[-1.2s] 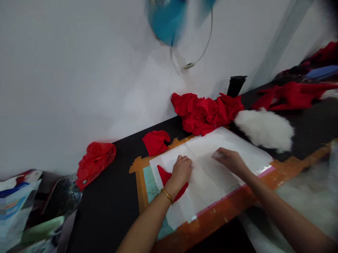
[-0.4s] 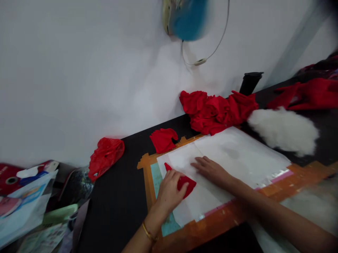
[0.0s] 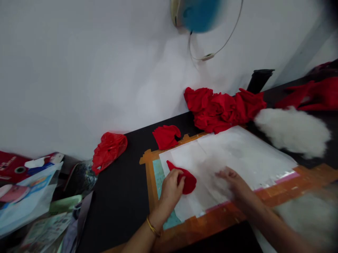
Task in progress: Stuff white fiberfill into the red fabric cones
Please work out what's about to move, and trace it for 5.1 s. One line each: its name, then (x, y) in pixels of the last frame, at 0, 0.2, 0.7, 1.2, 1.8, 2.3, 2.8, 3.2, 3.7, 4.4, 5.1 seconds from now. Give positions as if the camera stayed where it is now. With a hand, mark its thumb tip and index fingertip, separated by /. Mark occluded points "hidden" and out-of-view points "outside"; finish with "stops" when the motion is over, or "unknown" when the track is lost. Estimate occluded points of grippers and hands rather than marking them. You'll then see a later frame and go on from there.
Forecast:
red fabric cone: (184, 179) (188, 170) (192, 168) (176, 173) (182, 165) (184, 169) (183, 171) (185, 168) (182, 174) (178, 167) (167, 170)
white fiberfill wad: (219, 180) (194, 180) (210, 187) hidden hidden (189, 185) (186, 191) hidden hidden hidden (181, 174)
left hand: (183, 177)/(185, 176) (187, 170)/(189, 170) (199, 183)/(205, 179) (175, 165)/(176, 160) (180, 163)/(176, 159) (179, 165)/(177, 162) (178, 167)/(179, 165) (191, 173)/(175, 160) (188, 173)/(181, 159) (176, 166)/(180, 163) (167, 163)/(171, 162)
right hand: (211, 171)/(212, 176) (201, 183)/(199, 184) (201, 174)/(195, 173) (186, 185)/(177, 183) (188, 179)/(182, 169) (190, 191)/(182, 180) (191, 191)/(184, 181) (189, 183)/(186, 168) (186, 178)/(179, 175) (190, 180)/(183, 174) (188, 176)/(188, 166)

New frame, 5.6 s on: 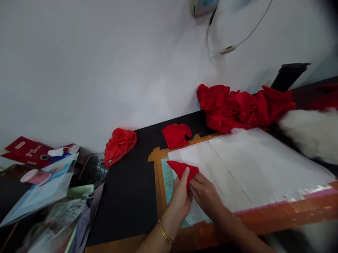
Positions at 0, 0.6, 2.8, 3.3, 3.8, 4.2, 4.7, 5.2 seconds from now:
red fabric cone: (184, 171) (192, 174) (192, 185) (191, 185) (197, 186) (191, 182) (193, 179) (194, 182)
left hand: (189, 168)/(192, 167) (206, 185)/(200, 173) (190, 171)/(186, 166) (188, 170)/(186, 169) (201, 179)/(193, 171) (186, 169)/(184, 166) (192, 173)/(189, 168) (188, 171)/(192, 171)
right hand: (192, 180)/(189, 185) (195, 188)/(190, 191) (199, 193)/(194, 198) (197, 190)/(190, 190) (201, 192)/(191, 187) (203, 195)/(196, 198) (201, 191)/(194, 191) (197, 191)/(186, 189)

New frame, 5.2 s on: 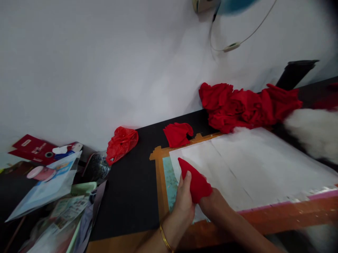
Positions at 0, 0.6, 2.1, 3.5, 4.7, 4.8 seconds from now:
red fabric cone: (195, 181) (191, 179) (182, 175) (181, 176) (178, 179) (177, 182)
white fiberfill wad: hidden hidden (193, 172) (190, 179) (188, 189) (185, 185)
left hand: (189, 170)/(194, 170) (188, 168)/(194, 166) (177, 168)/(183, 165) (175, 168)/(184, 165) (178, 178)/(181, 176) (176, 178)/(179, 177)
right hand: (198, 190)/(187, 188) (203, 187)/(197, 193) (200, 179)/(198, 165) (195, 181)/(193, 185) (193, 180)/(185, 174) (192, 177)/(186, 173)

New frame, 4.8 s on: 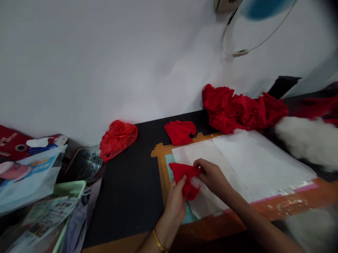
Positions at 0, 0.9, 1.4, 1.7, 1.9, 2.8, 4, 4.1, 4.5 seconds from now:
red fabric cone: (186, 179) (194, 175) (196, 169) (197, 173) (195, 172) (199, 177) (200, 177) (199, 176) (203, 177)
white fiberfill wad: (195, 182) (194, 176) (194, 173) hidden hidden hidden hidden hidden (207, 190)
left hand: (188, 175)/(187, 174) (196, 179)/(188, 174) (194, 174)/(196, 177) (194, 180)/(197, 179) (186, 180)/(188, 177) (193, 181)/(196, 173) (195, 183)/(200, 173) (192, 180)/(199, 172) (197, 182)/(201, 172)
right hand: (201, 174)/(195, 170) (201, 177)/(201, 176) (199, 171)/(199, 165) (203, 175)/(202, 174) (203, 176)/(206, 175) (211, 185)/(204, 180) (205, 186)/(200, 169) (208, 187)/(199, 169) (211, 180)/(201, 170)

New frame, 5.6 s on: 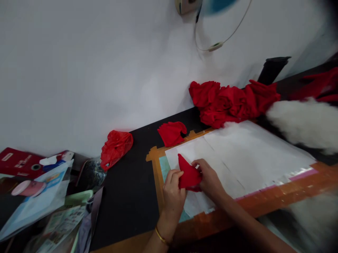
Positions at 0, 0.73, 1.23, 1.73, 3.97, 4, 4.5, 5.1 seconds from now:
red fabric cone: (189, 175) (183, 171) (183, 171) (188, 173) (193, 170) stops
white fiberfill wad: (193, 188) (187, 184) hidden hidden (197, 174) (198, 174) hidden hidden
right hand: (198, 177)/(193, 167) (194, 176)/(187, 171) (194, 178)/(193, 174) (188, 175)/(187, 175) (208, 172)/(204, 164) (208, 172)/(205, 163) (213, 174)/(208, 167) (205, 172)/(201, 155)

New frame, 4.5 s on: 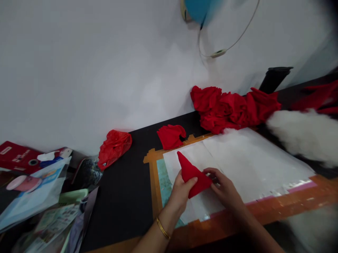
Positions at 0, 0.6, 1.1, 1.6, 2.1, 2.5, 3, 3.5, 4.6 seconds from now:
red fabric cone: (192, 176) (191, 174) (295, 199) hidden hidden hidden hidden hidden hidden
red fabric cone: hidden hidden hidden hidden hidden (171, 135) (186, 175) (187, 180) (189, 180)
small white fiberfill tuft: (230, 132) (230, 132) (230, 132) (230, 132) (230, 132) (230, 132) (230, 132) (219, 139) (201, 167)
left hand: (198, 177)/(192, 168) (191, 184)/(185, 167) (190, 186)/(189, 176) (183, 188)/(182, 178) (172, 192)/(175, 183) (167, 190)/(170, 181) (180, 176)/(186, 168) (188, 185)/(187, 172) (192, 167)/(190, 166)
right hand: (210, 181)/(205, 173) (202, 179)/(199, 160) (308, 208)/(297, 192) unknown

